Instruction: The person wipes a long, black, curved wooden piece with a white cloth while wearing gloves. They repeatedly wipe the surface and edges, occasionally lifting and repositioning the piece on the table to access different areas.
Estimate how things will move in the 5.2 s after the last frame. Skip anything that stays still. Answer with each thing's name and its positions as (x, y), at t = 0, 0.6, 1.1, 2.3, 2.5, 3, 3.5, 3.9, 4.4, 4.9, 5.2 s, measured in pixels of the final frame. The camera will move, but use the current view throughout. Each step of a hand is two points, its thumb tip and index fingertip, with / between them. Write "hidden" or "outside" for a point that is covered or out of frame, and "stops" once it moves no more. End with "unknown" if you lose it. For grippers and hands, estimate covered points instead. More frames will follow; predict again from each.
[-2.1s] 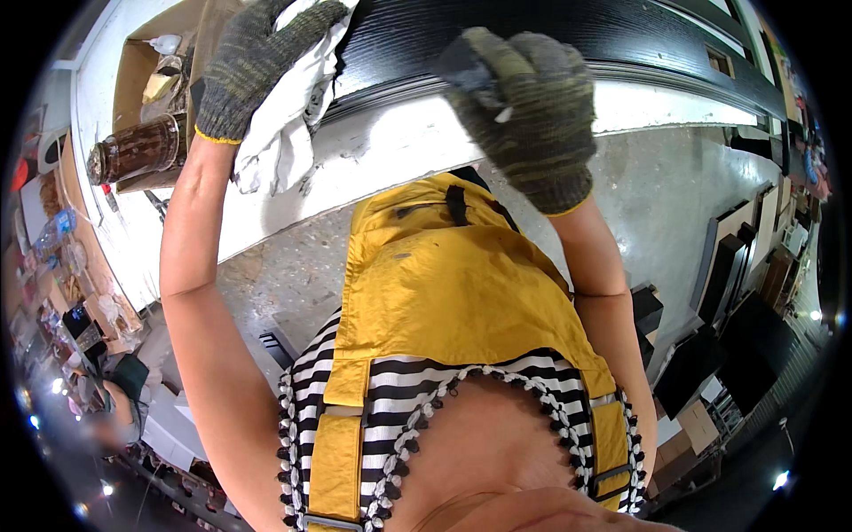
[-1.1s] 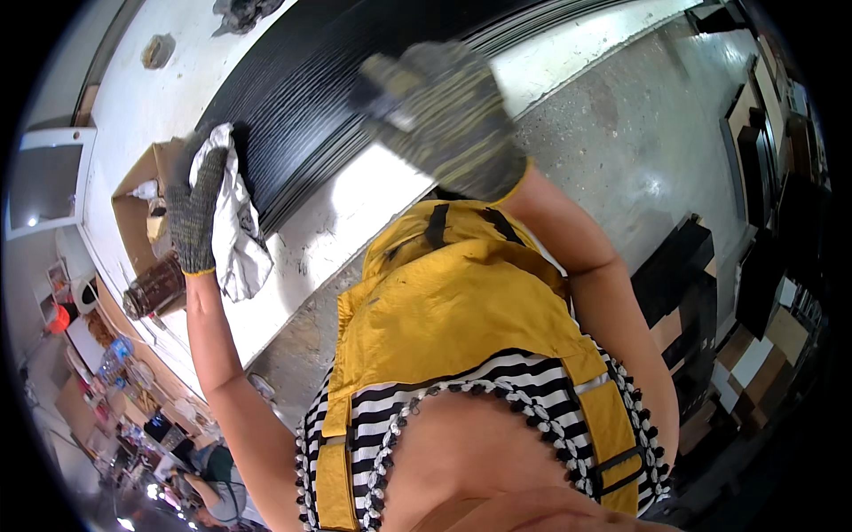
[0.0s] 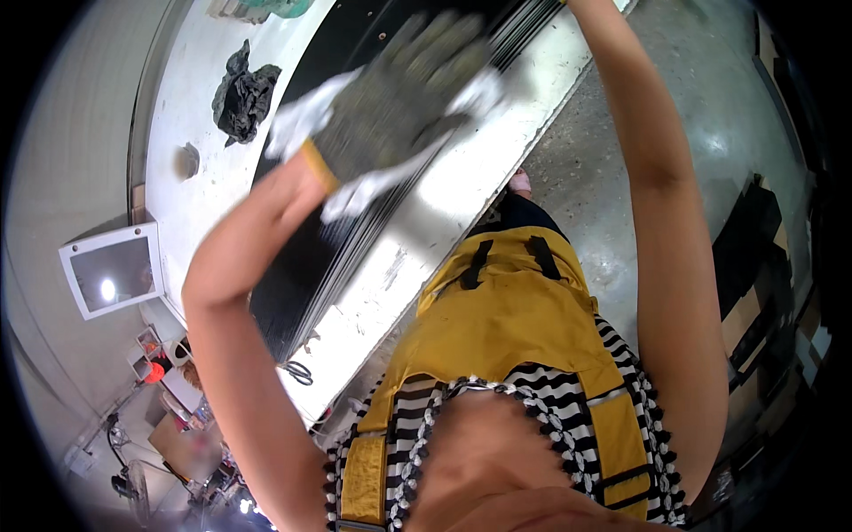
white cloth: (313, 122) (282, 234) (303, 339) (272, 356) (319, 316) (357, 197) outside outside outside (502, 31) outside
small black scraper: hidden hidden hidden outside outside outside outside outside (606, 18) outside outside
left hand: (467, 117)/(487, 54) (413, 233)/(421, 205) (322, 326)/(308, 290) (236, 355)/(223, 349) (285, 277)/(246, 255) (365, 123)/(330, 79) outside outside outside (529, 1)/outside outside
right hand: outside outside outside outside outside outside outside outside (625, 26)/(616, 6) outside (409, 33)/outside

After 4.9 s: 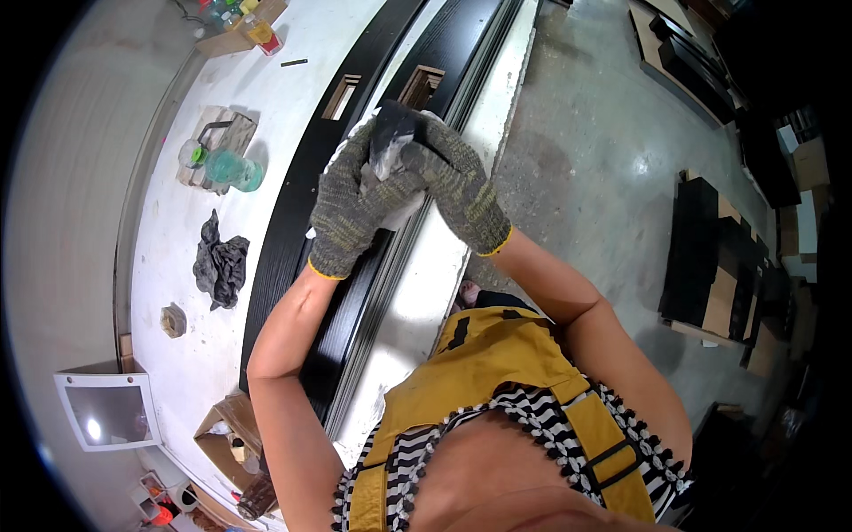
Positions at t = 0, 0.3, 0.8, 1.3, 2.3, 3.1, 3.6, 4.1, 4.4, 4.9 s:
white cloth: (402, 206) (366, 148) (393, 136) (430, 102) (441, 39) (447, 21) (507, 7) (445, 24) outside outside
small black scraper: (390, 136) (263, 162) (289, 142) (292, 148) (319, 130) (357, 56) (367, 57) (369, 68) (374, 70) (349, 104)
left hand: (413, 179)/(376, 125) (286, 168)/(275, 148) (295, 160)/(313, 149) (290, 162)/(313, 154) (328, 148)/(332, 136) (364, 84)/(366, 74) (379, 68)/(376, 66) (379, 77)/(369, 73) (382, 66)/(374, 66) (361, 93)/(340, 106)
right hand: (401, 160)/(399, 119) (343, 213)/(340, 166) (421, 165)/(414, 127) (426, 90)/(429, 76) (444, 67)/(450, 57) (450, 64)/(453, 47) outside (470, 37)/(470, 25) outside outside

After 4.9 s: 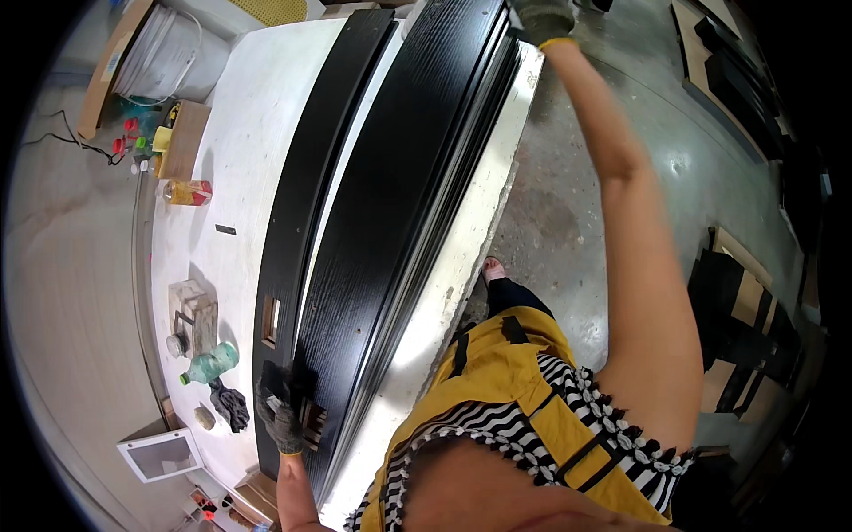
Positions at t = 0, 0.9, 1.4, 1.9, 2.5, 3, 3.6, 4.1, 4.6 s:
white cloth: (515, 16) (425, 237) (405, 291) (387, 339) (370, 401) (350, 386) (358, 392) (373, 417) (359, 433)
small black scraper: (273, 388) (282, 321) (287, 326) (263, 314) (260, 375) (283, 364) (280, 430) (281, 439) (279, 438)
left hand: (277, 394)/(270, 366) (289, 334)/(287, 296) (301, 347)/(289, 302) (277, 339)/(286, 311) (261, 393)/(270, 364) (271, 379)/(276, 356) (266, 439)/(270, 414) stops
right hand: outside (378, 322)/(354, 287) (470, 5)/outside (373, 407)/(352, 396) (353, 441)/(324, 429) (359, 388)/(339, 379) (375, 384)/(342, 398) (372, 397)/(344, 405) (367, 418)/(343, 424)

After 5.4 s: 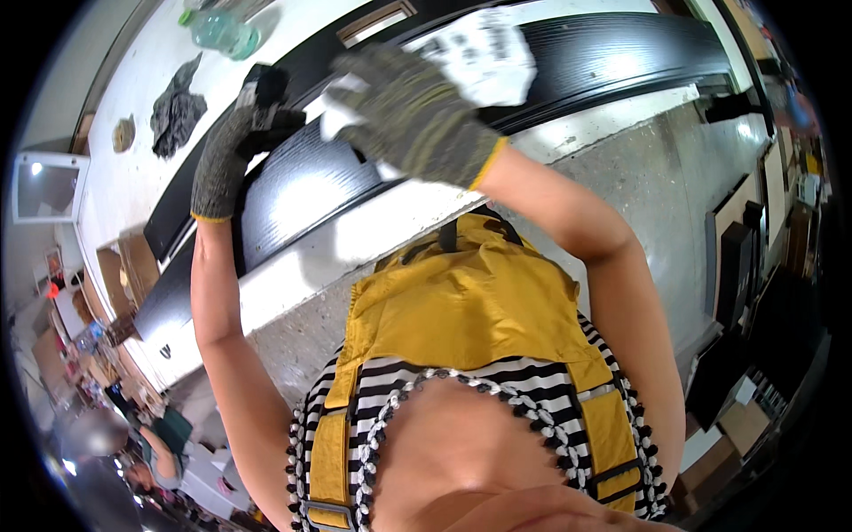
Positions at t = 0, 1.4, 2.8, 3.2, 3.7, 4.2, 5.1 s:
white cloth: (477, 60) (576, 53) (599, 73) (596, 75) (519, 100) (541, 49) (513, 83)
small black scraper: (264, 90) (254, 81) (258, 88) (264, 85) (268, 72) (268, 77) hidden
left hand: (249, 107)/(281, 98) (241, 97)/(271, 93) (254, 102)/(276, 87) (256, 102)/(280, 89) (257, 102)/(276, 86) (254, 104)/(279, 87) (228, 85)/(256, 83)
right hand: (376, 109)/(365, 78) (464, 32)/(457, 9) (595, 44)/(582, 25) (590, 49)/(576, 22) (502, 62)/(476, 47) (450, 80)/(418, 68) (498, 61)/(479, 39)

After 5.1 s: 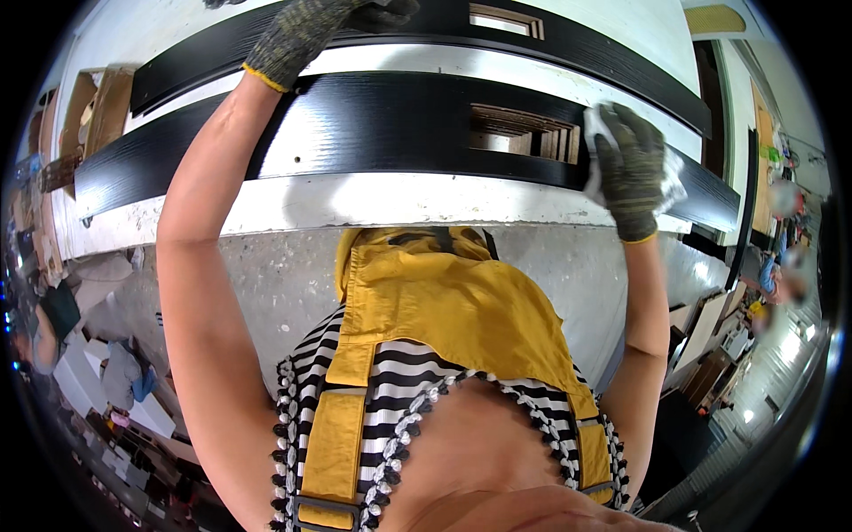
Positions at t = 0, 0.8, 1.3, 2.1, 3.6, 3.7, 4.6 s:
white cloth: (599, 157) (552, 79) (557, 81) (582, 144) (536, 194) (520, 192) (651, 169)
small black scraper: hidden hidden hidden hidden outside (522, 24) (363, 8)
left hand: outside outside/(415, 1) outside outside (485, 36)/(455, 18) (491, 52)/(479, 24) (373, 29)/(380, 6)
right hand: (599, 134)/(600, 109) (501, 139)/(470, 99) (556, 136)/(535, 111) (527, 195)/(518, 176) (449, 189)/(440, 165) (459, 197)/(449, 175) (644, 168)/(664, 151)

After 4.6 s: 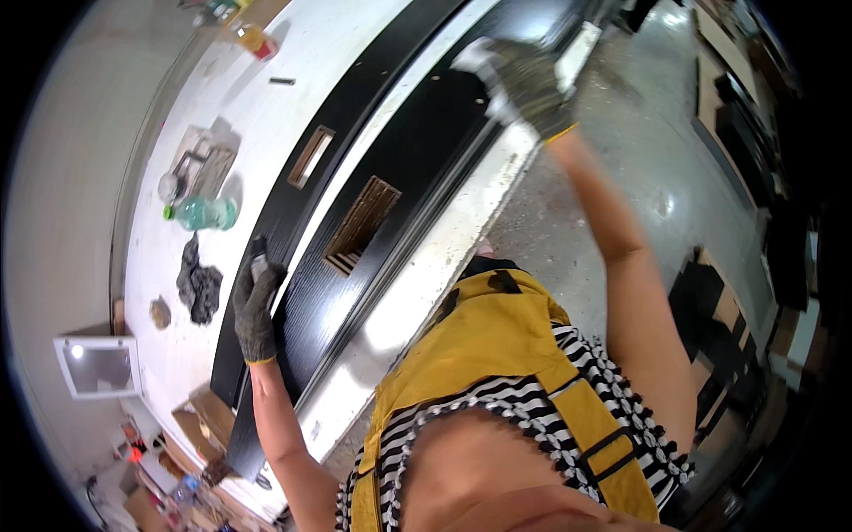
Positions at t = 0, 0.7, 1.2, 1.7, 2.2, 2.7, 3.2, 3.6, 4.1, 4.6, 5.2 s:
white cloth: (490, 82) (537, 49) (528, 58) (488, 186) (548, 184) (411, 222) (458, 163) (445, 167) (477, 100) (446, 149) outside
small black scraper: (258, 255) (353, 183) hidden hidden hidden hidden (360, 177) stops
long wide black wooden board with cutout: (389, 226) (389, 226) (389, 226) (389, 215) (369, 221) (375, 227) (396, 200) (389, 185) (389, 175) (422, 113) (379, 193)
left hand: (266, 268)/(262, 247) (348, 194)/(345, 176) (404, 275)/(375, 186) (382, 295)/(395, 237) (338, 315)/(354, 245) (346, 305)/(358, 241) (350, 296)/(357, 236) (342, 290)/(352, 229) (336, 285)/(344, 232) (333, 293)/(333, 252) (327, 301)/(327, 284)
right hand: (489, 88)/(473, 64) (536, 22)/(533, 13) (528, 29)/(526, 18) (505, 200)/(498, 173) (565, 165)/(562, 148) (428, 246)/(403, 218) (432, 156)/(400, 144) (398, 153)/(382, 144) (435, 82)/(440, 74) (370, 224)/(338, 188) outside

